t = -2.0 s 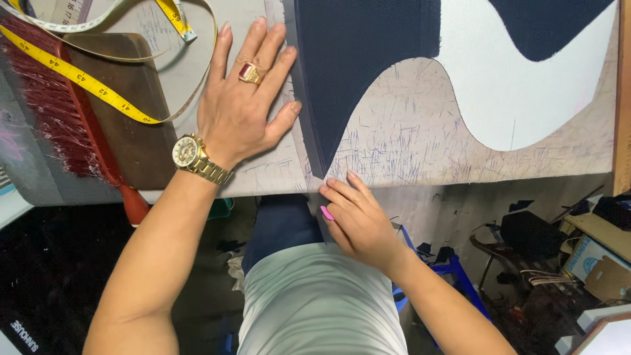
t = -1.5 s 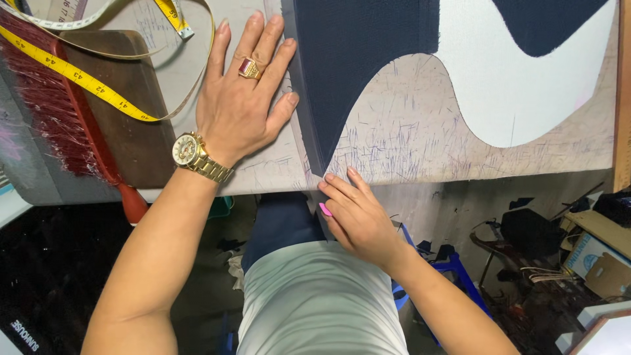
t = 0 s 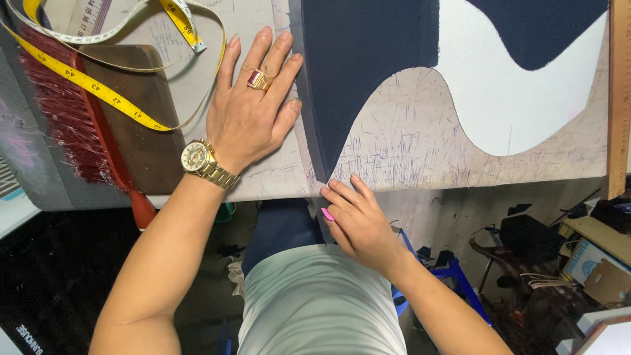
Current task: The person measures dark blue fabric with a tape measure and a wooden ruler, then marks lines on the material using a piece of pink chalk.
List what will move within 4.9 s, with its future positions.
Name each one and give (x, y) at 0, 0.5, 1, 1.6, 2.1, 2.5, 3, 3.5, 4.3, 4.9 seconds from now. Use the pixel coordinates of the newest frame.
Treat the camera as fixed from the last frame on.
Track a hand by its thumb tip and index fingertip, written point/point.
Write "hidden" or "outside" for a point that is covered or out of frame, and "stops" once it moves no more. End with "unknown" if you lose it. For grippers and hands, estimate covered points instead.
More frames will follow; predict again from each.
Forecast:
pink tailor's chalk: (327, 215) (327, 213) (373, 144) (363, 92) (356, 70) (359, 69) (360, 65) (359, 66) (362, 72) (362, 71)
clear curved ruler: (307, 127) (304, 125) (301, 122) (299, 115) stops
left hand: (299, 100)/(302, 56) (294, 87)/(297, 44) (296, 88)/(296, 36) (296, 84)/(297, 27) (292, 79)/(298, 21) (292, 78)/(297, 22) (291, 78)/(296, 23) (293, 79)/(296, 23) (298, 86)/(295, 24) (297, 84)/(295, 23)
right hand: (328, 217)/(325, 212) (328, 217)/(324, 211) (368, 152)/(362, 142) (361, 97)/(357, 88) (356, 74)/(357, 70) (359, 73)/(361, 66) (360, 69)/(363, 65) (360, 69)/(362, 66) (363, 76)/(365, 75) (362, 74)/(363, 72)

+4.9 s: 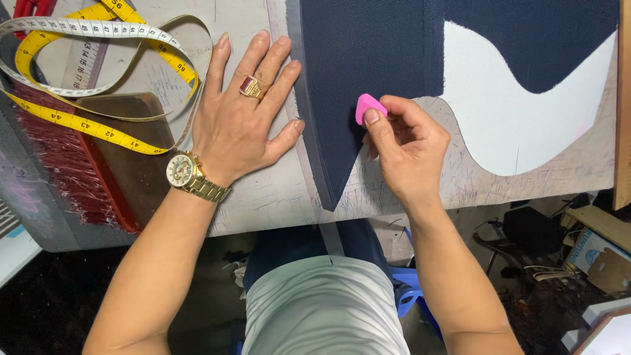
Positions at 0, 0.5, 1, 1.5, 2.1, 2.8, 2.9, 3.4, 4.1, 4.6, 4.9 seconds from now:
pink tailor's chalk: (370, 107) (373, 101) (346, 76) (315, 22) (308, 20) (320, 66) (315, 49) (316, 113) (377, 230) (345, 244) (343, 245)
clear curved ruler: (307, 150) (307, 149) (308, 151) (305, 153) (306, 153) (305, 153) (306, 154) (306, 155) (311, 160) stops
left hand: (303, 120)/(299, 63) (303, 121)/(299, 64) (302, 121)/(299, 65) (301, 120)/(298, 62) (302, 120)/(297, 64) (302, 119)/(298, 63) (302, 120)/(298, 62) (304, 120)/(299, 63) (325, 183)/(314, 139) (317, 172)/(307, 130) (311, 164)/(304, 118)
right hand: (371, 111)/(370, 108) (375, 106)/(375, 102) (346, 81)/(349, 75) (313, 23)/(315, 30) (307, 18)/(313, 36) (319, 69)/(319, 71) (314, 50)/(314, 60) (314, 118)/(316, 121) (373, 232)/(370, 225) (347, 248)/(343, 242) (346, 248)/(341, 242)

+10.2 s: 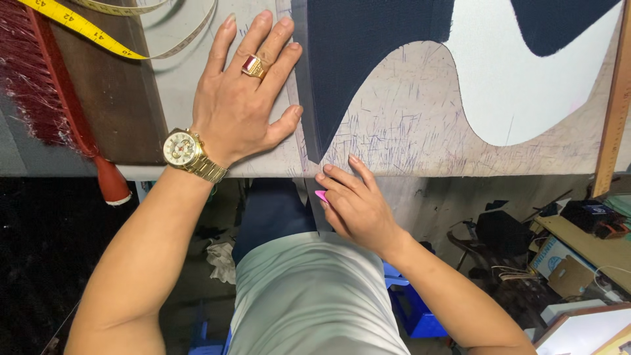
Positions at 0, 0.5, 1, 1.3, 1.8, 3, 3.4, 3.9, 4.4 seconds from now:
pink tailor's chalk: (321, 195) (345, 147) (312, 12) (315, 14) (317, 109) (336, 179) (382, 154) (300, 195) (290, 155)
clear curved ruler: (303, 101) (302, 97) (300, 103) (300, 103) (301, 105) (302, 112) (229, 110) (203, 85) (203, 85)
left hand: (299, 107)/(299, 46) (314, 142)/(298, 44) (308, 142)/(296, 48) (308, 139)/(298, 48) (308, 138)/(297, 50) (312, 139)/(293, 47) (223, 120)/(231, 46) (302, 199)/(302, 199) (281, 153)/(284, 155)
right hand: (323, 199)/(326, 198) (340, 158)/(336, 155) (303, 3)/(309, 28) (303, 7)/(309, 28) (310, 114)/(314, 126) (334, 185)/(335, 182) (383, 163)/(381, 154) (312, 210)/(308, 198) (314, 192)/(314, 185)

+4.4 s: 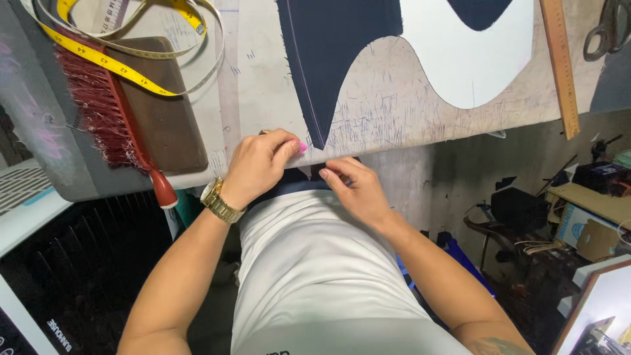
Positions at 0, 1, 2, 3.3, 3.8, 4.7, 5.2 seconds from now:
pink tailor's chalk: (301, 147) (277, 136) stops
dark blue fabric piece with white lining: (342, 25) outside outside outside outside outside outside
left hand: (294, 142)/(296, 144) outside outside outside outside outside outside
right hand: (324, 172)/(323, 166) (442, 103)/(444, 106) (556, 71)/(566, 71) (542, 70)/(557, 65) (560, 70)/(558, 75) (549, 74)/(542, 80) (548, 77)/(538, 82)

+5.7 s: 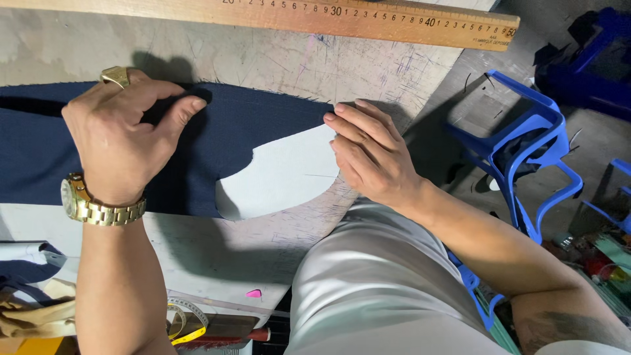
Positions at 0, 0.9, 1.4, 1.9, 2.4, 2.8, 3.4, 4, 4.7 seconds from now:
dark blue fabric piece with white lining: (187, 156) (31, 162) (57, 157) (31, 165) (66, 165) (72, 177) (142, 160) (177, 175) (179, 180)
brown rectangular weight block: hidden hidden outside (20, 72) (333, 128) (351, 125) outside hidden hidden
left hand: (206, 95)/(182, 89) (209, 103)/(200, 104) (176, 109)/(187, 123) (200, 116)/(201, 115) (211, 104)/(224, 99) (217, 117)/(230, 111) (297, 131)/(290, 126) (298, 131)/(294, 127) (296, 125)/(292, 129)
right hand: (334, 139)/(335, 141) (314, 147)/(316, 142) outside (99, 114)/outside (341, 149)/(337, 139) (354, 146)/(361, 132) outside (329, 120)/(328, 123) (333, 109)/(324, 108)

